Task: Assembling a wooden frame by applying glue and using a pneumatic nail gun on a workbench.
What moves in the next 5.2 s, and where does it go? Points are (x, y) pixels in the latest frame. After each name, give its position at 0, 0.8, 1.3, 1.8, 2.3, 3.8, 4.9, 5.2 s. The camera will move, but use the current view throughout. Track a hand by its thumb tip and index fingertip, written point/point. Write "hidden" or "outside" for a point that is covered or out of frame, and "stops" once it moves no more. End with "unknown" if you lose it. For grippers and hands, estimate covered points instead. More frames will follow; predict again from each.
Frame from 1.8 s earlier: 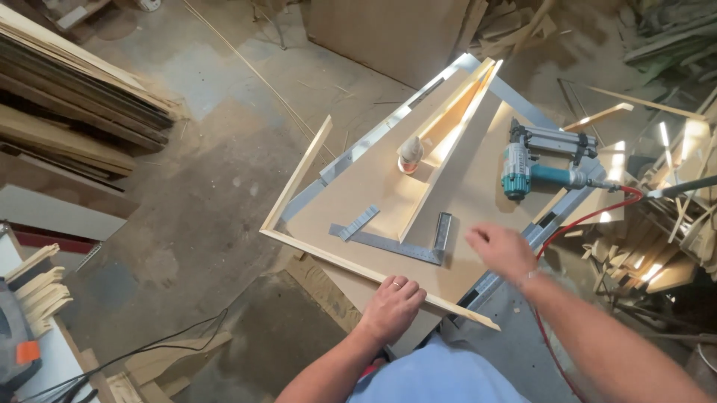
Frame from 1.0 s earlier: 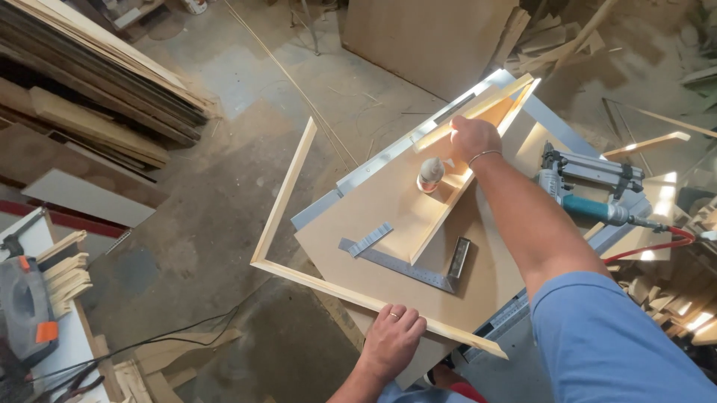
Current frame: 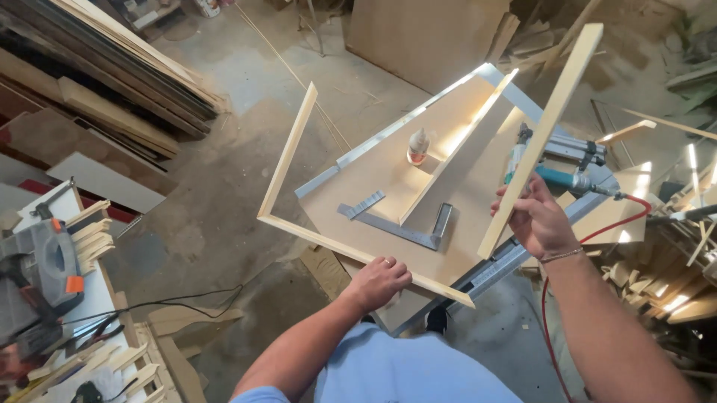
L-shaped wooden frame section: (319, 240) (329, 224) (321, 226) (311, 229) (327, 230) (348, 225) (353, 223) (356, 222)
mitered wooden strip: (541, 137) (517, 221) (481, 192) (472, 211) (474, 211) (478, 220) stops
left hand: (406, 281)/(405, 279) (406, 278)/(408, 278) (399, 278)/(399, 280) (394, 275)/(394, 275) (400, 276)/(401, 272) (447, 284)/(442, 282) (447, 281)/(442, 282) (452, 280)/(446, 280)
right hand: (511, 203)/(520, 175) (520, 220)/(516, 214) (475, 204)/(478, 204) (486, 220)/(475, 208) (455, 298)/(454, 303) (461, 280)/(467, 278) (461, 284)/(463, 282) (460, 284)/(462, 283)

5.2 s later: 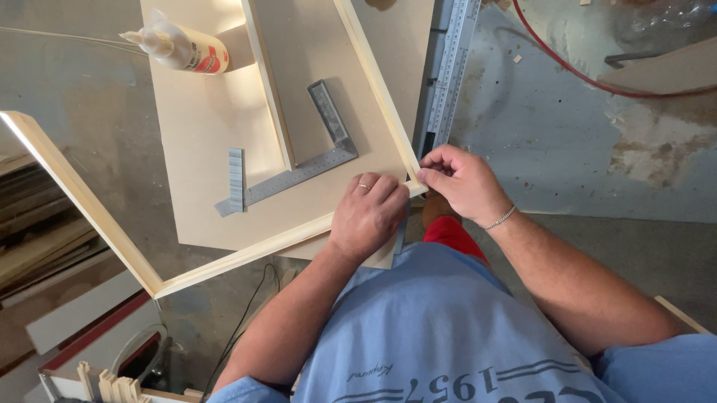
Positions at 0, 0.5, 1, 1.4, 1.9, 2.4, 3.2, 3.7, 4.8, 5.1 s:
mitered wooden strip: (373, 73) (375, 76) (374, 74) (374, 73) (375, 79) (374, 78) (373, 76) (368, 68) (364, 59) (363, 57)
left hand: (406, 196)/(400, 197) (405, 197)/(407, 185) (408, 197)/(406, 191) (409, 199)/(408, 190) (406, 195)/(413, 174) (406, 193)/(413, 173) (405, 193)/(418, 166) stops
right hand: (420, 174)/(422, 168) (420, 172)/(424, 174) (422, 171)/(424, 176) (425, 180)/(422, 176) (415, 192)/(422, 171) (413, 191)/(419, 172) (415, 191)/(421, 175) (416, 191)/(420, 174) (439, 184)/(423, 175) (447, 121)/(433, 104)

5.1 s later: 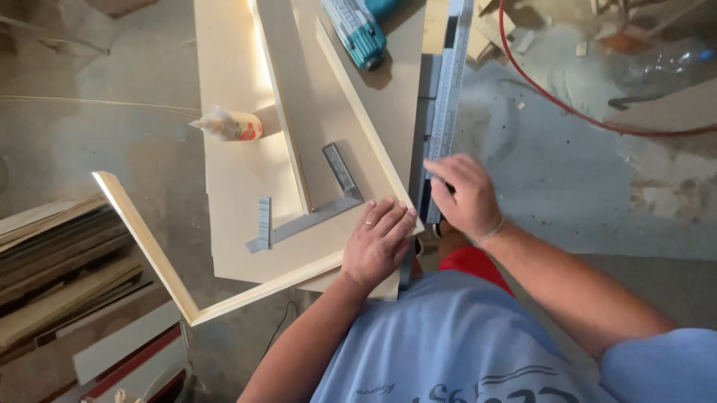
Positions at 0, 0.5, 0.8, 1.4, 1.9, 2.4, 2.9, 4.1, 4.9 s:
L-shaped wooden frame section: (262, 291) (251, 303) (261, 299) (260, 311) (282, 299) (304, 286) (294, 290) (247, 301) (245, 300)
mitered wooden strip: (367, 127) (369, 134) (366, 129) (375, 139) (374, 127) (380, 138) (380, 142) (361, 130) (360, 128)
teal pneumatic nail gun: (364, 20) (368, 2) (412, 24) (533, 85) (538, 226) (532, 216) (533, 205) outside outside
right hand: (435, 175)/(422, 162) outside unknown

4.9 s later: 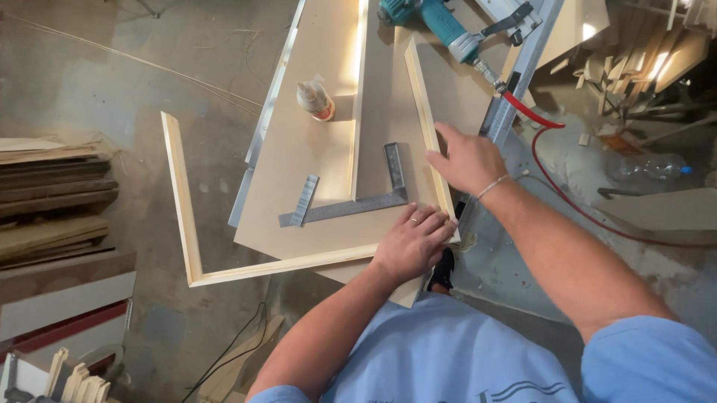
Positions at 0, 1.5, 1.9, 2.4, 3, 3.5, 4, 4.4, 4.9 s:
L-shaped wooden frame section: (271, 268) (263, 236) (265, 243) (252, 204) (263, 225) (271, 226) (285, 224) (286, 223) (290, 238)
left hand: (444, 248)/(455, 226) (424, 238)/(423, 233) (426, 238)/(427, 232) (419, 212)/(418, 209) (424, 234)/(424, 230) (433, 236)/(431, 234) (443, 235)/(435, 232) stops
right hand: (431, 151)/(441, 126) (436, 171)/(443, 144) (434, 166)/(442, 140) (436, 167)/(445, 141) (444, 187)/(447, 160) (445, 187)/(448, 164) (446, 210)/(456, 209) stops

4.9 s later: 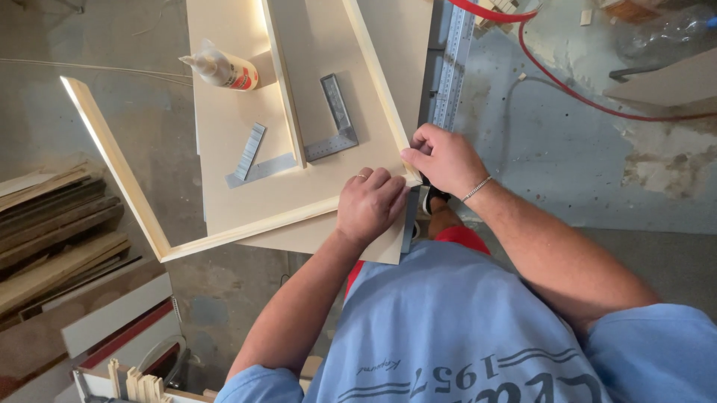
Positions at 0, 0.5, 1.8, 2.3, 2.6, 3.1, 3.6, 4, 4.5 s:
left hand: (406, 188)/(397, 191) (405, 188)/(397, 190) (408, 186)/(397, 190) (412, 187)/(405, 168) (411, 187)/(405, 142) (413, 189)/(414, 149) stops
right hand: (405, 155)/(415, 150) (404, 154)/(415, 151) (405, 157)/(414, 149) (404, 155)/(414, 148) (402, 155)/(412, 147) (418, 185)/(416, 155) (419, 182)/(419, 169) stops

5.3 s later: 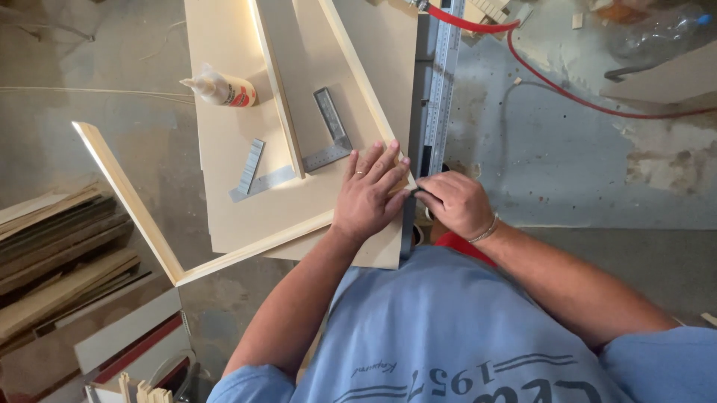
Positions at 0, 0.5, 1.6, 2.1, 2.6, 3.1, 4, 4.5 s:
L-shaped wooden frame section: (249, 251) (259, 249) (253, 251) (245, 248) (250, 247) (277, 236) (299, 216) (271, 232)
mitered wooden strip: (365, 90) (370, 93) (363, 82) (360, 76) (361, 78) (368, 80) (372, 90) (374, 101)
teal pneumatic nail gun: hidden hidden outside (418, 36) (475, 101) (527, 159) (498, 138) (436, 142)
right hand: (415, 194)/(417, 182) (414, 186)/(418, 190) (424, 122)/(421, 102) unknown

